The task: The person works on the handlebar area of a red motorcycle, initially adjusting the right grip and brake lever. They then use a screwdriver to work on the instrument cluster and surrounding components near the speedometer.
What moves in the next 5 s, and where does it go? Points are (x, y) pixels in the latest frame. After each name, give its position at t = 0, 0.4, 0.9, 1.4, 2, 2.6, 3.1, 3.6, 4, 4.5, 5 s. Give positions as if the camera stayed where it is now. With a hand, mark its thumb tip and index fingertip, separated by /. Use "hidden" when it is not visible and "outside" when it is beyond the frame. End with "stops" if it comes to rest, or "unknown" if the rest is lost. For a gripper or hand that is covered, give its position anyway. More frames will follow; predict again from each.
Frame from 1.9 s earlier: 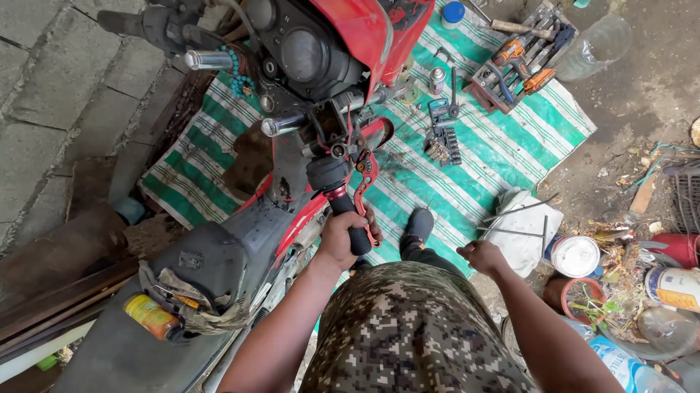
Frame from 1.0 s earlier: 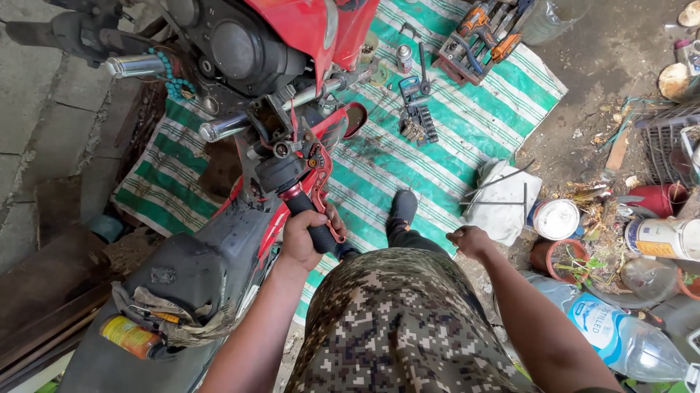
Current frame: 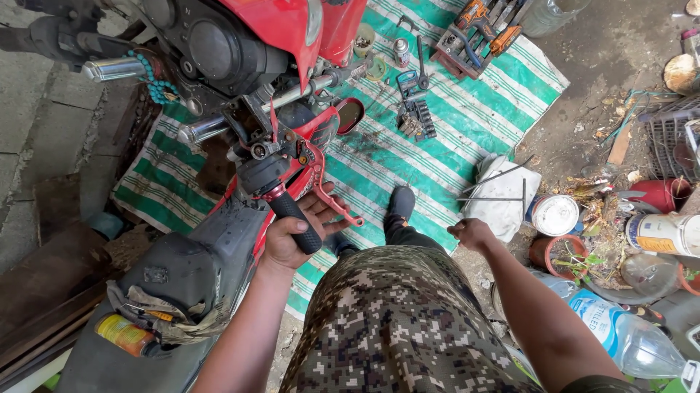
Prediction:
red brake lever: (318, 183) (305, 191) (315, 187) (309, 191) (310, 187) (300, 192) (317, 185) (303, 193) (311, 192) (300, 190) (321, 183)
left hand: (306, 230)/(332, 184) (309, 227)/(328, 184) (310, 228)/(328, 179) (310, 226)/(324, 182) (309, 225)/(314, 185) (307, 224)/(313, 185) (306, 230)/(325, 187) (305, 229)/(310, 207) (308, 230)/(316, 188) (306, 227)/(319, 188) (305, 231)/(324, 182)
right hand: (447, 231)/(453, 236) (446, 231)/(454, 235) (447, 232)/(456, 237) (445, 235)/(454, 238) (448, 246)/(452, 246) (450, 244)/(453, 244) (448, 239)/(454, 244) (458, 261)/(449, 249) (459, 255)/(451, 245) (452, 249)/(452, 246) (451, 244)/(455, 246)

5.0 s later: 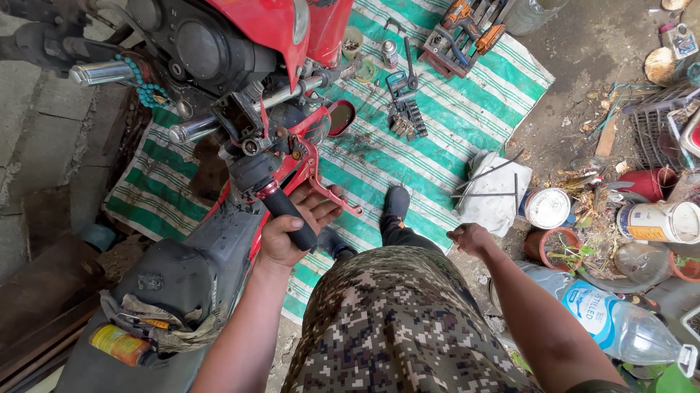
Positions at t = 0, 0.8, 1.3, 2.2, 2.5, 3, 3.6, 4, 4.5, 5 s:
red brake lever: (315, 178) (296, 190) (318, 176) (298, 185) (299, 186) (315, 179) (318, 171) (314, 175) (304, 185) (314, 176)
right hand: (447, 239)/(451, 241) (454, 251)/(444, 240) (444, 238)/(451, 241) (447, 238)/(453, 240) (443, 237)/(450, 240) (453, 254)/(445, 245) (458, 253)/(448, 243) (447, 234)/(455, 236) (447, 230)/(454, 232) (439, 231)/(448, 235)

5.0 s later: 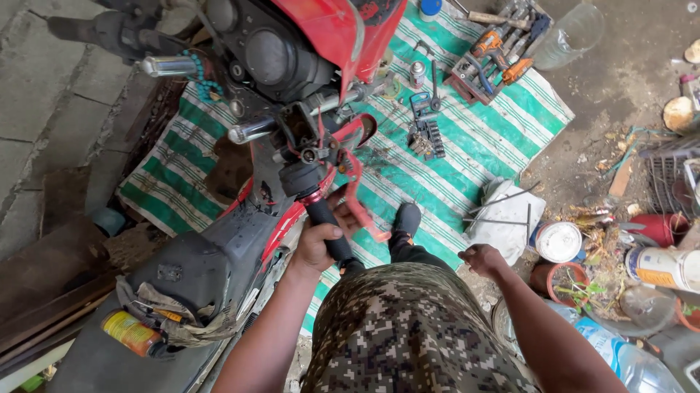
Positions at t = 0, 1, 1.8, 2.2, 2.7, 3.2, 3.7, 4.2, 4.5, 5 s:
left hand: (343, 237)/(350, 188) (336, 234)/(348, 185) (338, 237)/(353, 190) (338, 234)/(350, 188) (346, 228)/(339, 186) (344, 225)/(336, 195) (348, 226)/(337, 188) (347, 227)/(343, 191) (345, 228)/(342, 191) (345, 230)/(348, 194)
right hand: (456, 254)/(464, 259) (465, 282)/(455, 270) (467, 281)/(455, 269) (470, 280)/(457, 267) (407, 212)/(397, 215) (371, 276)/(359, 226) (388, 249)/(385, 215) (353, 291)/(350, 228) (372, 284)/(383, 223) (354, 283)/(357, 232)

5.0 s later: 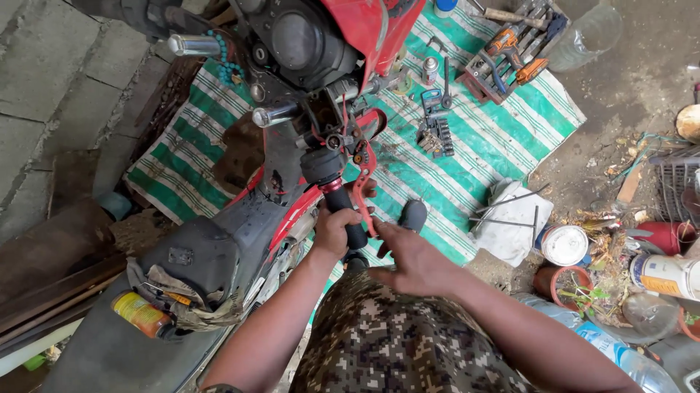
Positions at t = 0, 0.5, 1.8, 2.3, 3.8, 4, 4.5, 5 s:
red brake lever: (362, 183) (379, 178) (359, 190) (357, 182) (361, 177) (374, 174) (368, 178) (369, 177)
left hand: (362, 219)/(365, 183) (365, 217)/(360, 194) (353, 222)/(361, 191) (348, 211)/(344, 197) (374, 197)/(357, 183) (367, 203)/(354, 193) (353, 210)/(342, 197) (373, 198)/(360, 185)
right hand: (370, 272)/(374, 222) (391, 242)/(400, 212) (351, 272)/(371, 216) (359, 285)/(378, 217) (351, 283)/(371, 206) (381, 249)/(406, 192) (374, 263)/(390, 206) (360, 276)/(377, 208)

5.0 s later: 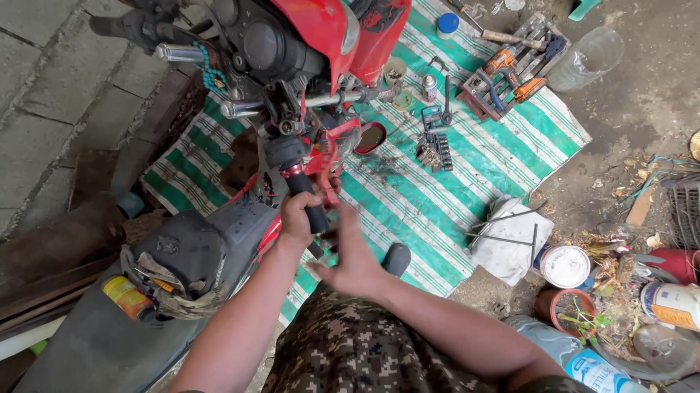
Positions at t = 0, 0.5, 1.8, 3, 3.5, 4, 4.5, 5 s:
left hand: (328, 193)/(320, 181) (316, 202)/(308, 193) (322, 198)/(315, 185) (321, 202)/(329, 175) (318, 205)/(310, 194) (323, 201)/(316, 189) (324, 199)/(314, 184) (327, 198)/(320, 182)
right hand: (308, 263)/(330, 201) (324, 256)/(351, 203) (311, 267)/(334, 206) (306, 268)/(333, 202) (329, 245)/(352, 198) (318, 256)/(343, 200) (318, 262)/(339, 202) (333, 243)/(359, 199)

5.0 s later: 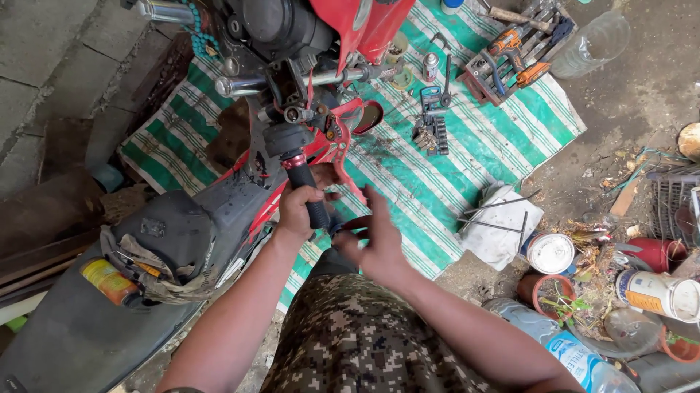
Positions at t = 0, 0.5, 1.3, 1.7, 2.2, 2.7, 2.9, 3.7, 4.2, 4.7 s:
red brake lever: (340, 163) (321, 165) (338, 162) (343, 160) (332, 162) (335, 162) (333, 173) (347, 152) (329, 166) (340, 155)
left hand: (333, 186)/(324, 167) (320, 193)/(329, 165) (324, 193)/(316, 177) (325, 193)/(328, 166) (311, 207)/(341, 168) (303, 201)/(343, 169) (301, 214)/(319, 195) (321, 193)/(352, 148) (320, 198)/(333, 172) (320, 197)/(350, 157)
right hand: (339, 235)/(366, 188) (318, 267)/(333, 193) (342, 232)/(366, 182) (361, 221)/(369, 188) (335, 258)/(353, 191) (424, 231)/(430, 197) (443, 223)/(447, 192) (438, 222)/(440, 198) (435, 223)/(439, 200) (426, 207)/(426, 184)

